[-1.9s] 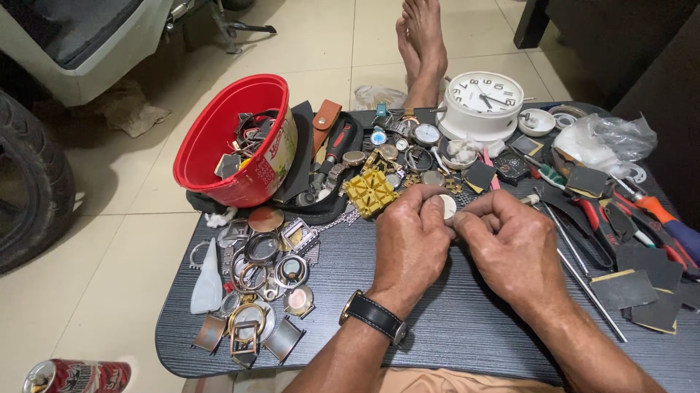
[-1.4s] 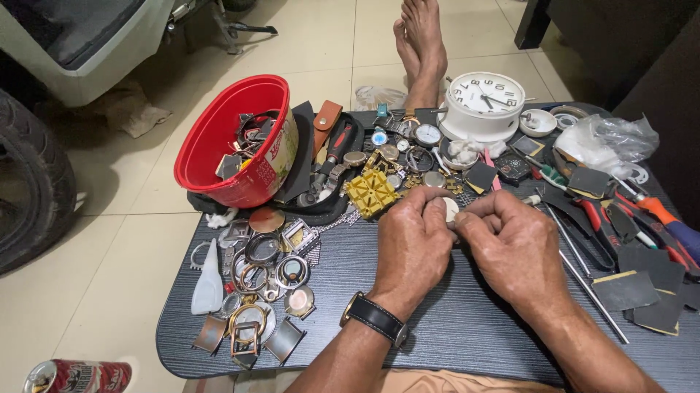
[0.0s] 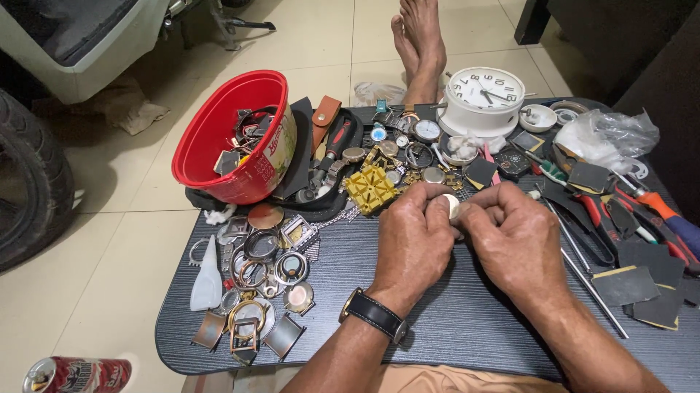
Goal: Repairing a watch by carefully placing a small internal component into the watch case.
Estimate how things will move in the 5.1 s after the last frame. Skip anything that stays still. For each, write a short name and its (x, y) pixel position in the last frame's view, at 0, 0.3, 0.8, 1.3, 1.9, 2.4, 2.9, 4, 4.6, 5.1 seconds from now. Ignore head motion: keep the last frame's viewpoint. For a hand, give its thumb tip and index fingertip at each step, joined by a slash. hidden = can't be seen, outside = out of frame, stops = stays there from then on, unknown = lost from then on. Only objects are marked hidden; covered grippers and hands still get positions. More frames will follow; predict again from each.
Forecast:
left hand: (439, 201)/(452, 195) (437, 203)/(452, 197) (435, 201)/(450, 195) (439, 201)/(445, 193) (436, 195)/(447, 196) (437, 201)/(437, 174) (440, 206)/(445, 190) (442, 205)/(446, 192) (441, 206)/(446, 192) (436, 204)/(436, 187)

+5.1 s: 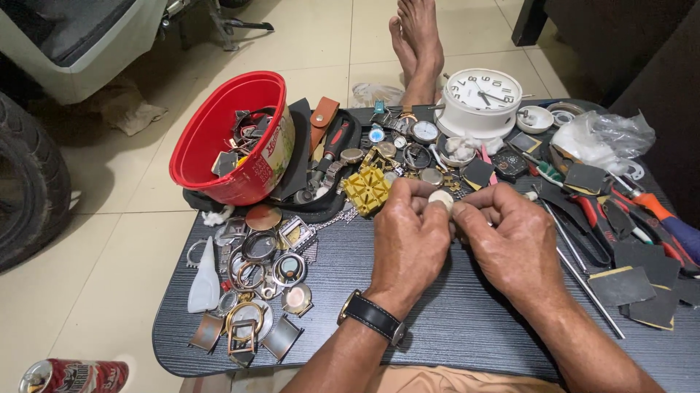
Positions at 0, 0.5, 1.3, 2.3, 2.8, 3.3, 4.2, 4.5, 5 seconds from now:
left hand: (434, 205)/(434, 189) (433, 203)/(443, 196) (430, 202)/(446, 190) (429, 200)/(446, 190) (428, 202)/(443, 189) (436, 209)/(454, 193) (426, 203)/(444, 188) stops

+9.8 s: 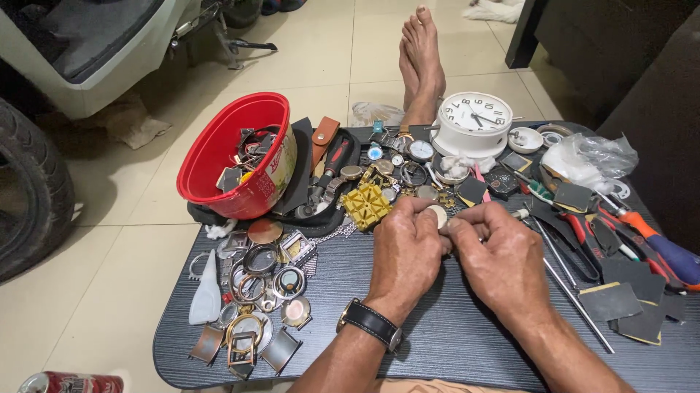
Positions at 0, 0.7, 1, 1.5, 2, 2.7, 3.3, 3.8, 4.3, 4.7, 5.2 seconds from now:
left hand: (428, 216)/(436, 212) (432, 226)/(446, 213) (427, 222)/(435, 206) (423, 219)/(433, 207) (435, 221)/(442, 216) (424, 213)/(434, 207) (429, 216)/(443, 209) (426, 214)/(443, 212) (425, 210)/(435, 208) (434, 222)/(441, 216) (419, 210)/(428, 194)

